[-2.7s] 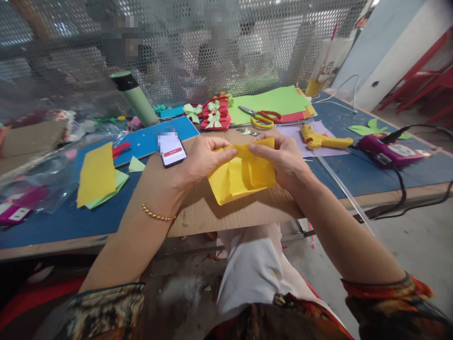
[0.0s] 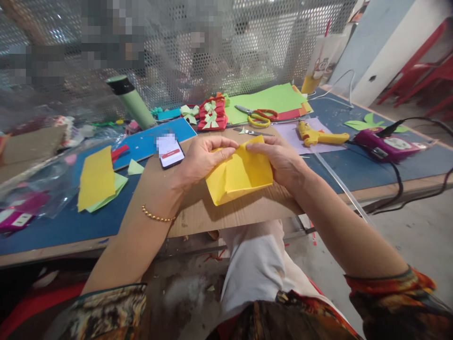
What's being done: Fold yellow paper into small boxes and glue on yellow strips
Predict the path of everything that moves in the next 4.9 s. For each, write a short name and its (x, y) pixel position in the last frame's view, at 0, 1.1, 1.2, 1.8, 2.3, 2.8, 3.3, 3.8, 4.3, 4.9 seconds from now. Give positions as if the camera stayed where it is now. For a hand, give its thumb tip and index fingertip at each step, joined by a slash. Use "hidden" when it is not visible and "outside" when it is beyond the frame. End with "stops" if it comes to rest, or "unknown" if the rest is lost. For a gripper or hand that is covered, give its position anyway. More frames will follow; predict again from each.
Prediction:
left hand: (238, 152)/(238, 146) (228, 156)/(230, 156) (228, 156)/(231, 156) (230, 155)/(232, 157) stops
right hand: (238, 151)/(245, 148) (236, 153)/(242, 154) (235, 154)/(241, 154) (233, 156)/(243, 160) (230, 158)/(242, 161) (228, 156)/(244, 160) (232, 155)/(248, 158) (232, 157)/(245, 164) (235, 158)/(244, 165) (234, 159)/(241, 165)

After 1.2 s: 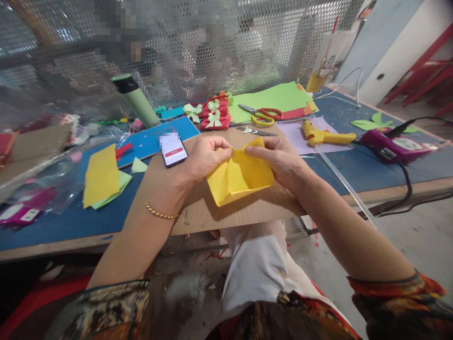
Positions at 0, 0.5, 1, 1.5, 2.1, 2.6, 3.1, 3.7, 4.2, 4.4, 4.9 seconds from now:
left hand: (231, 155)/(234, 155) (233, 154)/(235, 156) (233, 153)/(235, 156) (236, 152)/(235, 156) (236, 153)/(233, 160) (234, 153)/(236, 157) (234, 153)/(235, 158) (235, 152)/(234, 159) (235, 144)/(230, 156) (236, 147)/(232, 155) (233, 148)/(231, 156)
right hand: (239, 153)/(244, 153) (236, 155)/(246, 159) (233, 156)/(245, 160) (231, 155)/(247, 160) (235, 154)/(251, 157) (235, 156)/(248, 163) (238, 157)/(247, 164) (237, 158)/(244, 164) (242, 152)/(250, 156) (243, 151)/(247, 148) (240, 150)/(246, 150)

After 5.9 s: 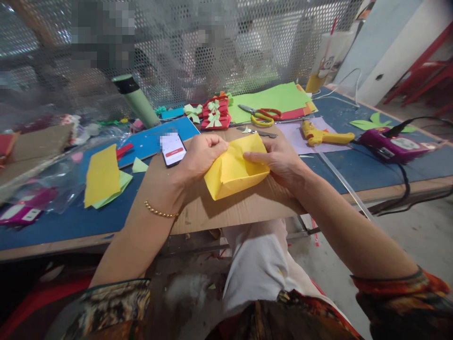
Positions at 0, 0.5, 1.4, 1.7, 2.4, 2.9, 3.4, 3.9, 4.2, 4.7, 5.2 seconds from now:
partly folded yellow paper box: (237, 167) (239, 169) (240, 170) (240, 172) (239, 173) (238, 174) (237, 176) (237, 177) (237, 178) stops
left hand: (229, 147)/(225, 154) (230, 150)/(228, 156) (230, 150)/(230, 158) (229, 151)/(232, 157) (235, 155)/(235, 156) (236, 160)/(235, 157) (233, 158)/(234, 158) (231, 158)/(233, 159) (230, 155)/(231, 160) (235, 148)/(231, 160) (233, 151)/(229, 160)
right hand: (237, 158)/(240, 152) (238, 157)/(240, 151) (238, 152)/(239, 148) (236, 155)/(240, 150) (236, 155)/(238, 149) (233, 156)/(240, 155) (234, 160)/(237, 158) (232, 163)/(240, 160) (231, 159)/(242, 162) stops

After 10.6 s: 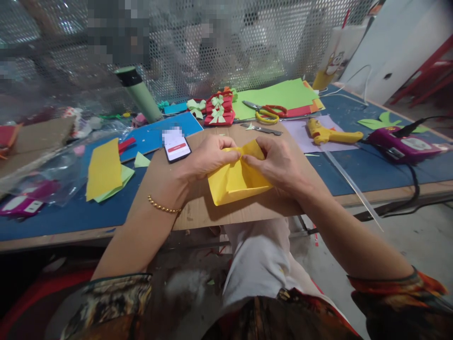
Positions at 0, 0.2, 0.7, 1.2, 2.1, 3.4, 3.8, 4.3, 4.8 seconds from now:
partly folded yellow paper box: (239, 176) (239, 177) (238, 175) (237, 172) (238, 179) (238, 182) (238, 182) (230, 186) (222, 191)
left hand: (238, 159)/(237, 158) (242, 158)/(237, 159) (235, 157)/(234, 158) (234, 155)/(233, 157) (236, 160)/(234, 163) (241, 161)/(238, 164) (245, 166)/(243, 164) (246, 172)/(238, 169) (254, 162)/(235, 172)
right hand: (242, 156)/(259, 158) (239, 154)/(255, 159) (244, 138)/(252, 157) (242, 157)/(250, 159) (247, 159)/(260, 157) (242, 159)/(251, 161) (233, 162)/(247, 155) (231, 165)/(254, 174) (231, 167)/(254, 181)

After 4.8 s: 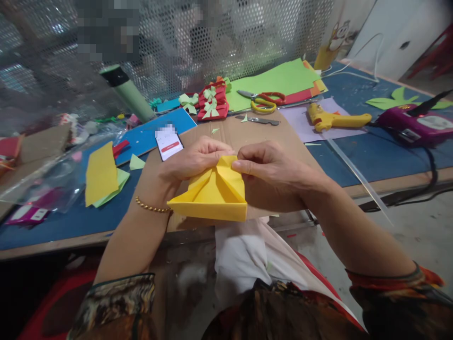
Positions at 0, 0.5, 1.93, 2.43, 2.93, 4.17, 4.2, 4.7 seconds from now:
partly folded yellow paper box: (214, 191) (213, 194) (230, 179) (228, 173) (233, 147) (237, 149) (237, 149) (228, 146)
left hand: (246, 158)/(227, 170) (239, 166)/(225, 173) (243, 145)/(231, 153) (224, 102)/(224, 132) (232, 133)/(224, 138) (224, 147)/(225, 141) (223, 147)/(223, 142) (207, 134)/(201, 129)
right hand: (220, 166)/(249, 177) (221, 168)/(250, 177) (222, 150)/(244, 163) (211, 159)/(224, 152) (230, 127)/(240, 131) (219, 126)/(237, 136) stops

